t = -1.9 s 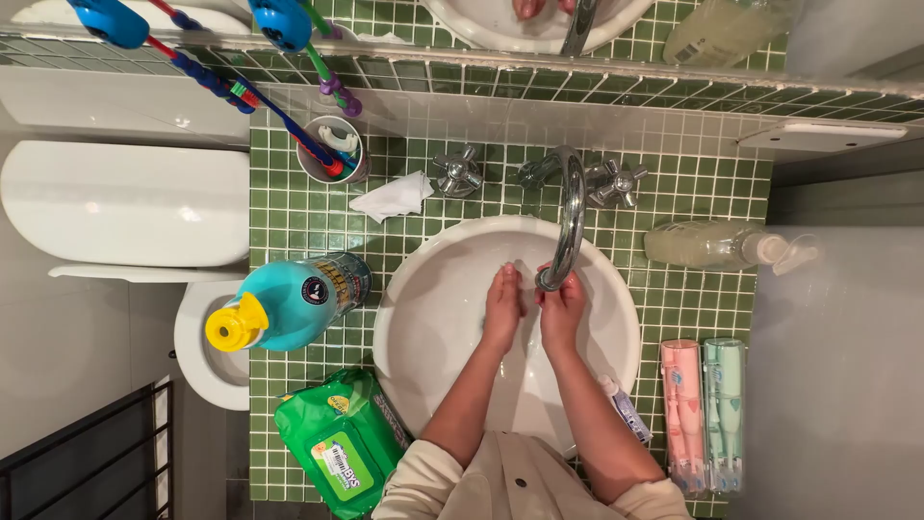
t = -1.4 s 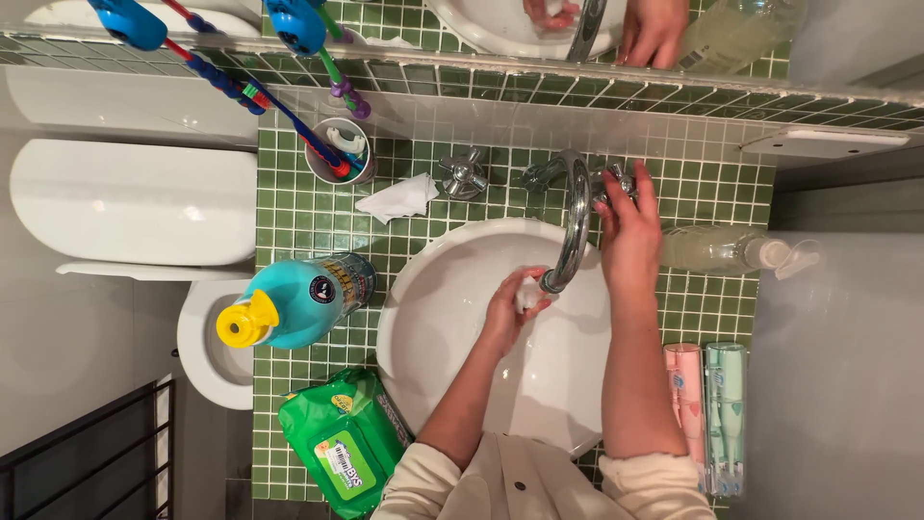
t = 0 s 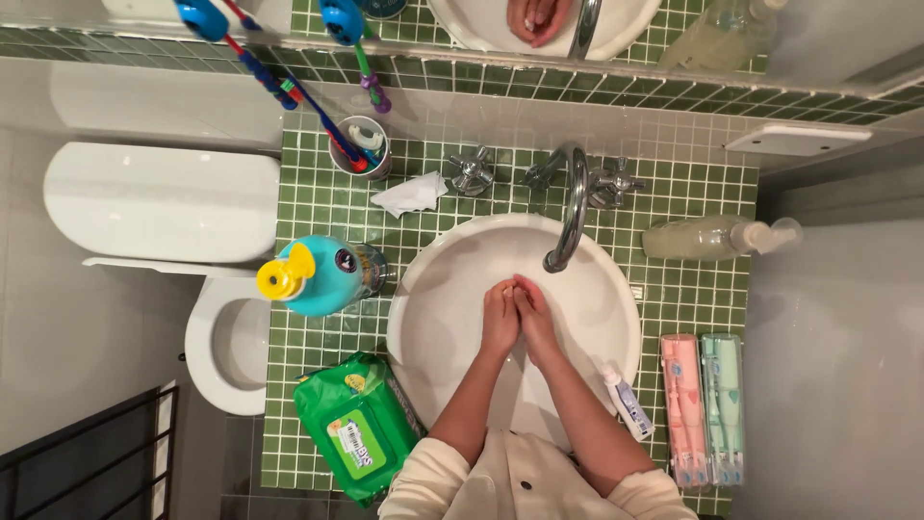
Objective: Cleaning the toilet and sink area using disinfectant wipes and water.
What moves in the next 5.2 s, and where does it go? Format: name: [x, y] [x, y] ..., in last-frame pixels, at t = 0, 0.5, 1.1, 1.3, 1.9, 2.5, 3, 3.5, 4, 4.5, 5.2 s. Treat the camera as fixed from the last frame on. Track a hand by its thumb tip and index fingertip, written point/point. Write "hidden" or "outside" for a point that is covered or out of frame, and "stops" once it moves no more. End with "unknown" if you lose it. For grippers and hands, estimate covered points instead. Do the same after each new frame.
white wet wipe: [510, 292] [515, 336] [490, 443] [374, 512] [195, 424] [239, 376] [233, 372] [222, 350] [211, 265] [211, 268] [237, 252]
left hand: [514, 287]/[518, 279] [514, 337]/[517, 317] [482, 450]/[494, 429] outside/[370, 513] [198, 422]/[197, 409] [196, 376]/[206, 372] [220, 376]/[225, 370] [203, 346]/[205, 336] [202, 327]/[208, 323] [179, 342]/[186, 337] [173, 351]/[181, 346]
right hand: [516, 298]/[516, 280] [514, 351]/[523, 329] [498, 437]/[508, 429] [386, 512]/[394, 507] [200, 427]/[204, 421] [276, 366]/[279, 361] [245, 360]/[247, 355] [229, 349]/[231, 339] [190, 276]/[205, 255] [215, 283]/[223, 277] [264, 264]/[242, 258]

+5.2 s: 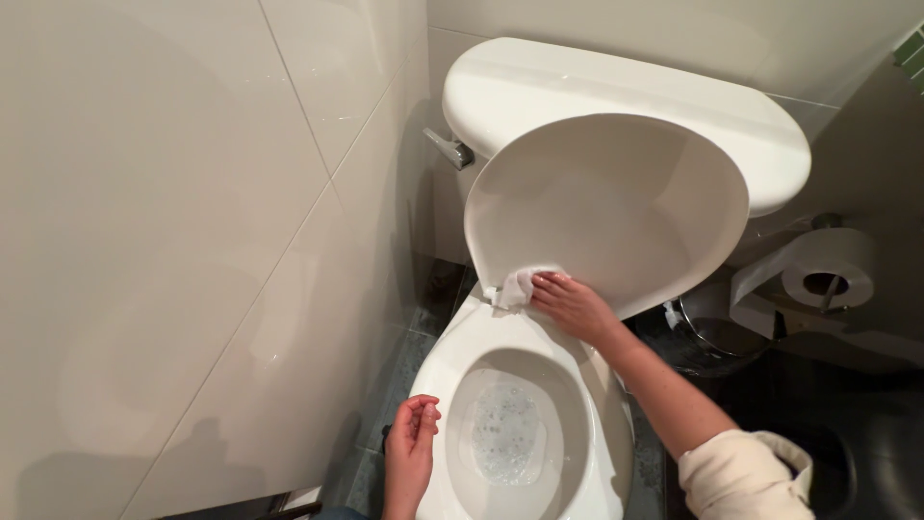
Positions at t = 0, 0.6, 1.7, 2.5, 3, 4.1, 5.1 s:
white wet wipe: [520, 286] [466, 178] [610, 334] [602, 245] [538, 247] [433, 374] outside
left hand: [429, 409]/[437, 406] [436, 408]/[445, 405] [441, 408]/[445, 405] [600, 277]/[613, 252] [494, 272]/[502, 263] [415, 400]/[422, 394] [461, 431]/[470, 419]
right hand: [554, 311]/[525, 296] [501, 172]/[492, 182] [628, 307]/[626, 321] [622, 252]/[623, 245] [522, 255]/[522, 246] [441, 389]/[425, 385] outside

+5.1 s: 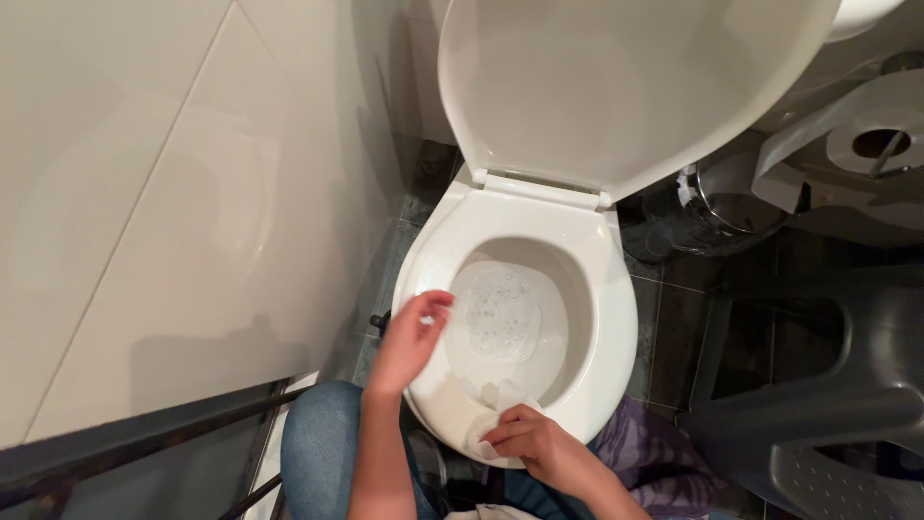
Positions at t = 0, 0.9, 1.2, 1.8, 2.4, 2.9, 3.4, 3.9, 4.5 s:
white wet wipe: [488, 432] [589, 201] [651, 294] [578, 428] [475, 392] [419, 342] [497, 437] [535, 420] [427, 394]
left hand: [444, 314]/[453, 302] [607, 264]/[601, 226] [634, 336]/[645, 310] [547, 483]/[559, 447] [482, 466]/[475, 424] [433, 404]/[424, 370] [487, 436]/[496, 428] [421, 412]/[420, 399] [417, 411]/[410, 398]
right hand: [507, 448]/[490, 454] [619, 325]/[617, 316] [666, 325]/[672, 319] [658, 314]/[666, 307] [612, 315]/[617, 308] [515, 358]/[508, 350] [497, 446]/[487, 408] [554, 434]/[534, 438] [425, 396]/[421, 388]

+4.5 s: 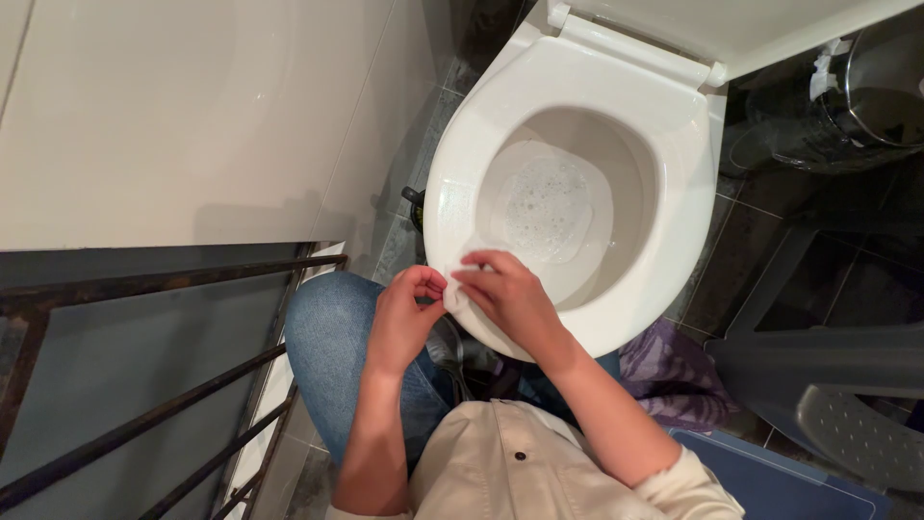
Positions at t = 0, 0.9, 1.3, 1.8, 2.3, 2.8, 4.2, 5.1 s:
white wet wipe: [462, 286] [626, 132] [626, 265] [562, 331] [664, 53] [711, 91] [595, 175] [548, 112]
white toilet lid: [715, 23] [715, 23] [715, 23] [715, 23] [715, 23] outside [574, 202] [574, 202]
left hand: [450, 302]/[444, 287] [455, 304]/[441, 291] [455, 306]/[441, 290] [471, 255]/[455, 232] [534, 72]/[517, 40] outside [431, 241]/[434, 229] [410, 237]/[418, 221]
right hand: [460, 287]/[456, 279] [641, 136]/[647, 122] [635, 277]/[637, 264] [574, 342]/[568, 331] [688, 66]/[690, 54] [727, 100]/[751, 81] [571, 249]/[584, 189] [532, 180]/[540, 120]

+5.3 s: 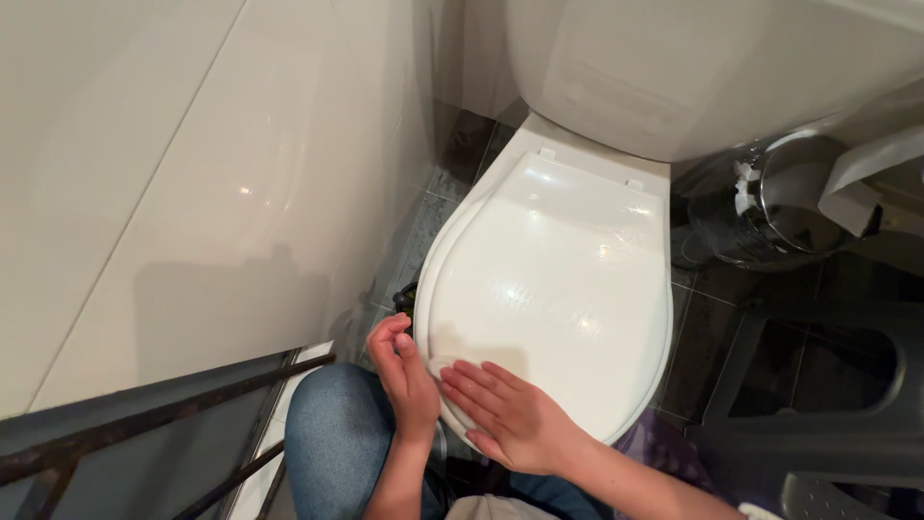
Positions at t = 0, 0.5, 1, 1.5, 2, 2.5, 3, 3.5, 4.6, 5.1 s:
white wet wipe: [445, 368] [507, 258] [647, 197] [558, 128] [533, 144] [599, 165] [645, 186] [692, 283] [668, 307] [607, 297]
left hand: [398, 341]/[406, 325] [562, 314]/[530, 272] [653, 264]/[658, 216] [561, 145]/[557, 108] [517, 139]/[526, 132] [523, 136]/[527, 126] [531, 137]/[533, 130] [519, 150]/[518, 143] [465, 257]/[464, 243] [434, 298]/[431, 279]
right hand: [464, 432]/[443, 386] [547, 328]/[547, 285] [702, 276]/[712, 261] [573, 129]/[572, 110] [540, 134]/[528, 135] [623, 162]/[591, 162] [675, 199]/[652, 199] [711, 278]/[699, 285] [671, 319]/[680, 299] [598, 320]/[593, 297]

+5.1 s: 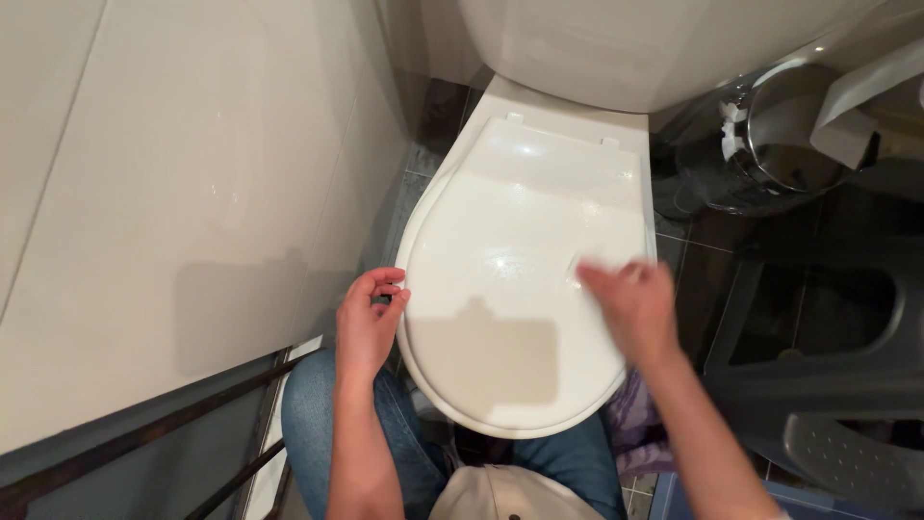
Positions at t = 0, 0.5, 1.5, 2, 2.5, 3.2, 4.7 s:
white wet wipe: [580, 273] [482, 364] [405, 242] [472, 428] [535, 290] [609, 329] hidden
left hand: [404, 293]/[399, 274] [403, 292]/[398, 275] [357, 266]/[361, 258] [364, 275]/[366, 268] [542, 328]/[543, 298] [606, 359]/[614, 349] [500, 260]/[511, 238]
right hand: [572, 299]/[568, 274] [512, 377]/[479, 369] [415, 249]/[403, 250] [482, 453]/[472, 448] [555, 314]/[543, 297] [647, 292]/[644, 285] [644, 298]/[644, 292]

